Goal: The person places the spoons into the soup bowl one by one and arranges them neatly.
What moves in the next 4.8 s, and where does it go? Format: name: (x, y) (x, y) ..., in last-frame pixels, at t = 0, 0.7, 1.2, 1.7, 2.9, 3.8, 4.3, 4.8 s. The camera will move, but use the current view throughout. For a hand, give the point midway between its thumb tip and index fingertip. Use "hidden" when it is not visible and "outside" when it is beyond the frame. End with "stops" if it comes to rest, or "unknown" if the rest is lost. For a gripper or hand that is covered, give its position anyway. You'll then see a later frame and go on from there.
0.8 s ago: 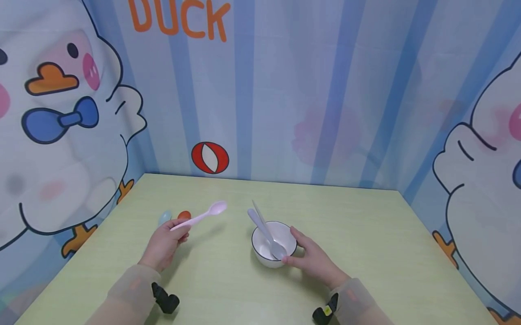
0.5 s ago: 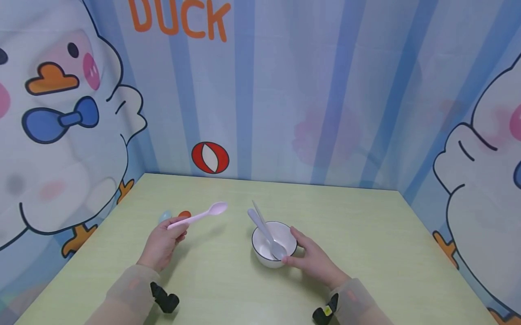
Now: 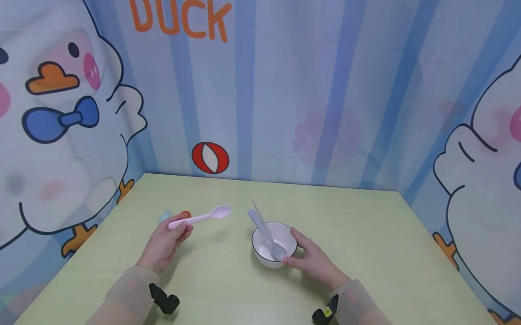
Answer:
pink plastic spoon: (202, 218) (202, 228) (209, 224) (222, 221) (254, 231) (261, 238) stops
left hand: (193, 213) (189, 214) (196, 209) (208, 206) (238, 213) (246, 218) stops

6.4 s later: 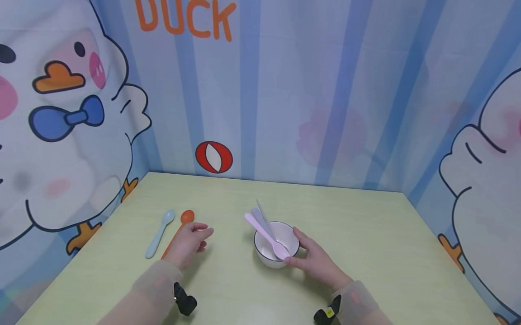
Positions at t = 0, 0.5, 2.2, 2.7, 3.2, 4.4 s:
orange plastic spoon: (177, 235) (177, 235) (177, 235) (180, 235) (183, 235) (199, 218)
left hand: (213, 223) (196, 224) (177, 242) unknown

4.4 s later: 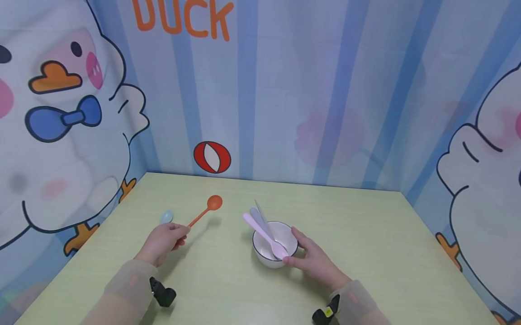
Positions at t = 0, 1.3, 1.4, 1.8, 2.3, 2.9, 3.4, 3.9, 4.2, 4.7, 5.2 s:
orange plastic spoon: (197, 218) (199, 216) (198, 215) (199, 216) (193, 227) (197, 224) (197, 218) (200, 213) (205, 213) (221, 217) (235, 222)
left hand: (195, 225) (193, 217) (192, 215) (191, 212) (189, 207) (190, 207) (188, 204) (190, 200) (195, 201) (210, 204) (223, 209)

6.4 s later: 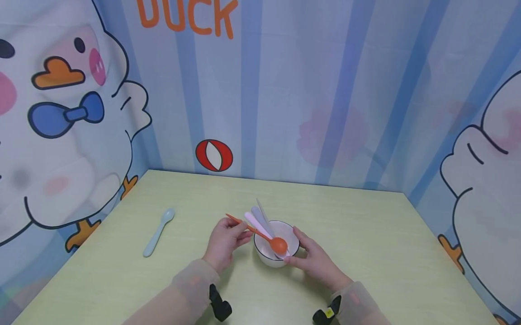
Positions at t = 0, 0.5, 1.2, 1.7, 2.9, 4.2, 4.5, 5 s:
left hand: (246, 217) (249, 221) (251, 222) (245, 227) (203, 219) (163, 221) (165, 226) (167, 234)

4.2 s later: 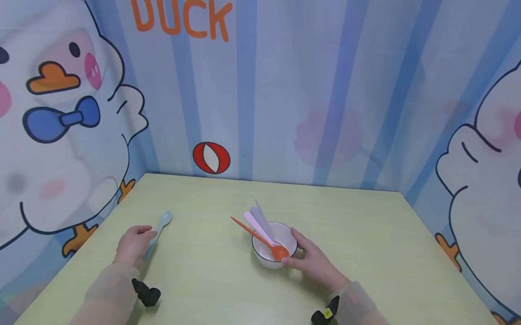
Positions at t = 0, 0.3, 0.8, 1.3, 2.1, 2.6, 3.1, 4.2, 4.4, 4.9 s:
light blue plastic spoon: (156, 235) (156, 235) (159, 235) (162, 235) (162, 229) (164, 216) (167, 215) (179, 221) (181, 221) (184, 219)
left hand: (161, 224) (162, 229) (164, 237) (165, 240) (169, 230) (169, 220) (167, 216) (169, 210) stops

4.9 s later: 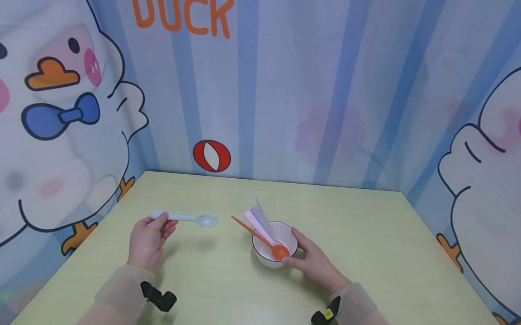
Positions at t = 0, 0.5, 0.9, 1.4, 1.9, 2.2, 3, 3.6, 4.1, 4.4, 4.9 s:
light blue plastic spoon: (184, 218) (190, 214) (199, 213) (211, 215) (221, 218) (227, 220) (240, 226) (251, 236) (255, 240) stops
left hand: (173, 207) (177, 205) (185, 205) (196, 206) (204, 210) (210, 211) (222, 215) (233, 221) (238, 224) stops

